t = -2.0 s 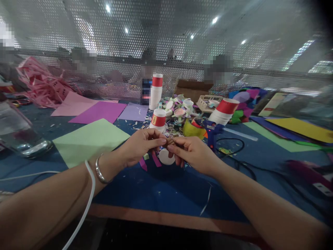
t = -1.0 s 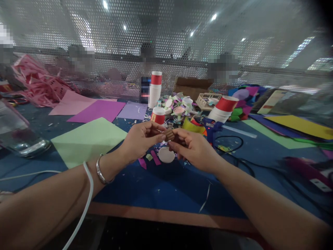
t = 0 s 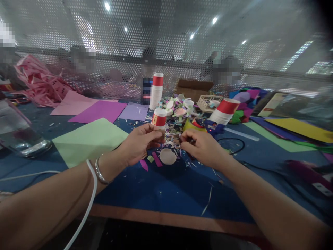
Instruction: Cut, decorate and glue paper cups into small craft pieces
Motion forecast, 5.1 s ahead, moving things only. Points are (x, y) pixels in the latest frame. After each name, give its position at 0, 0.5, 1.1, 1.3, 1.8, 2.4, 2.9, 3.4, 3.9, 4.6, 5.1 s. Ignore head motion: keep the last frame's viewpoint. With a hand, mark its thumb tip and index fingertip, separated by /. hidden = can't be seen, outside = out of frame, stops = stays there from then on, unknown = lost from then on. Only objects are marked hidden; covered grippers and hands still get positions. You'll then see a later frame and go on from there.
small brown cardboard piece: (160, 138) (166, 140) (166, 143) (166, 145) (166, 146) (167, 145) (167, 145) (167, 144) (166, 144) (166, 145) (160, 139)
dark-handled scissors: (182, 142) (177, 139) (176, 139) (175, 139) (175, 141) (175, 140) (175, 140) (174, 138) (173, 138) (174, 140) (177, 142)
left hand: (165, 132)/(160, 132) (168, 135)/(163, 135) (170, 138)/(165, 139) (171, 140)/(166, 140) (171, 141)/(169, 144) (170, 141)/(165, 141) (170, 141)/(165, 141) (172, 140)/(166, 140) (171, 140)/(165, 139) (172, 140)/(167, 142) (163, 137)/(166, 130)
right hand: (181, 143)/(185, 146) (174, 142)/(175, 139) (171, 138)/(173, 139) (171, 140)/(172, 140) (171, 141)/(174, 142) (172, 139)/(177, 146) (172, 140)/(178, 146) (171, 138)/(180, 147) (170, 141)/(175, 151) (171, 141)/(181, 154) (173, 144)/(184, 151)

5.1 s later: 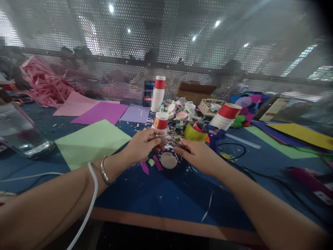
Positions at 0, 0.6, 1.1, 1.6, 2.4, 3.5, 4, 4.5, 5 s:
dark-handled scissors: (178, 146) (182, 153) (183, 154) (185, 156) (182, 158) hidden hidden hidden hidden
left hand: (165, 141)/(167, 134) (152, 148)/(147, 153) (155, 144)/(154, 141) (148, 146)/(151, 138) (152, 136)/(154, 138) (148, 158)/(148, 157) (145, 153)/(149, 154) (144, 125)/(149, 126) (135, 118)/(139, 115)
right hand: (174, 148)/(185, 155) (178, 154)/(186, 160) (179, 155)/(188, 161) (181, 155)/(190, 160) (187, 152)/(192, 159) (174, 163)/(177, 166) (176, 169)/(177, 170) (175, 163)/(174, 167) (174, 162)/(184, 169)

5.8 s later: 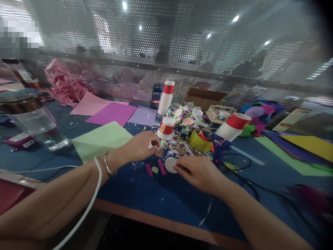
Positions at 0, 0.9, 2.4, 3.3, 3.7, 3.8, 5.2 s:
small brown cardboard piece: (159, 152) (160, 153) (161, 145) (163, 144) (164, 145) (165, 145) (165, 148)
blue hot glue gun: (219, 144) (219, 144) (220, 145) (219, 146) (203, 156) (202, 156) (198, 160)
left hand: (159, 149)/(158, 148) (159, 152)/(159, 148) (162, 144)/(164, 143) (164, 144)/(165, 140) (166, 149)/(166, 142) (166, 150)/(166, 143) (166, 152)/(167, 147)
right hand: (176, 166)/(180, 172) (182, 157)/(186, 163) (213, 155)/(222, 159) (211, 154)/(212, 163) (198, 164)/(196, 164) (198, 164)/(194, 160) (196, 166)/(194, 170)

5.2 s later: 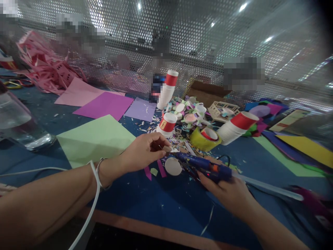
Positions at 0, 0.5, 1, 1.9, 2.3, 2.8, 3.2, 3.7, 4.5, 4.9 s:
small brown cardboard piece: (167, 149) (164, 144) (166, 143) (160, 136) (158, 134) (160, 139) (163, 145) (163, 148) stops
blue hot glue gun: (207, 167) (231, 151) (226, 133) (226, 140) stops
purple rectangular paper strip: (161, 168) (161, 168) (161, 168) (161, 168) (161, 168) (164, 165) (177, 143) (173, 145) stops
left hand: (168, 154)/(169, 148) (167, 146)/(165, 139) (166, 144)/(166, 139) (161, 137)/(161, 132) (157, 134)/(158, 127) (162, 141)/(162, 135) (166, 147)/(163, 140) (168, 156)/(163, 146) (171, 154)/(164, 148) (170, 152)/(165, 147)
right hand: (201, 170)/(197, 174) (219, 158)/(230, 174) (221, 139)/(232, 147) (216, 159)/(216, 160) (165, 165)/(165, 160) (166, 166)/(166, 164) (177, 139)/(181, 141) (171, 141)/(175, 143) (170, 144)/(174, 145) (168, 147)/(170, 146)

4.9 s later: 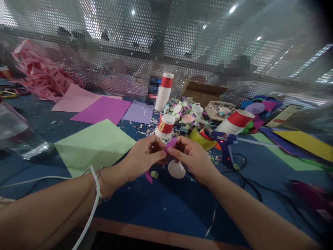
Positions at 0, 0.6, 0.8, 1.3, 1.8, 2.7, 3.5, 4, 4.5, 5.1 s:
blue hot glue gun: (224, 139) (224, 139) (224, 139) (224, 139) (224, 139) (225, 141) (229, 154) (215, 165) (212, 167) (212, 168)
purple rectangular paper strip: (170, 145) (172, 145) (173, 144) (174, 145) (157, 141) (154, 146) (154, 145) (156, 148) (157, 149) (158, 150)
left hand: (170, 154)/(164, 150) (169, 153)/(166, 148) (172, 158)/(165, 145) (165, 155)/(165, 147) (168, 153)/(165, 143) (168, 157)/(164, 143) (167, 156)/(164, 143) (169, 158)/(168, 146) (169, 159)/(170, 148) (170, 161)/(170, 149)
right hand: (167, 149)/(169, 148) (168, 149)/(170, 146) (168, 149)/(171, 145) (167, 150)/(171, 147) (183, 146)/(185, 145) (217, 148)/(223, 146) (211, 161)/(217, 174) (201, 170)/(196, 163) (201, 172)/(198, 168) (204, 170)/(197, 170)

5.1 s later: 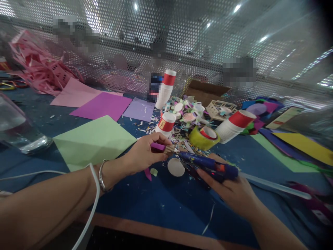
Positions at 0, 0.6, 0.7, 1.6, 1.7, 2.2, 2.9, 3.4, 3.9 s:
small brown cardboard piece: (170, 149) (169, 150) (171, 151) (166, 142) (165, 142) (162, 138) stops
blue hot glue gun: (212, 167) (209, 167) (209, 166) (225, 132) (228, 134) (227, 137) stops
purple rectangular paper strip: (158, 147) (158, 147) (159, 148) (153, 140) (153, 139) (150, 135) stops
left hand: (169, 159)/(171, 147) (167, 157)/(172, 148) (170, 159)/(173, 148) (168, 151)/(165, 137) (167, 151)/(165, 137) (167, 145)/(162, 133) (163, 145)/(162, 133) stops
right hand: (203, 169)/(197, 168) (204, 169)/(198, 172) (204, 169)/(197, 169) (226, 138)/(229, 143) (233, 142)/(237, 144) (165, 175)/(162, 174) (147, 176)/(144, 173) (149, 174)/(148, 170) (150, 176)/(148, 172)

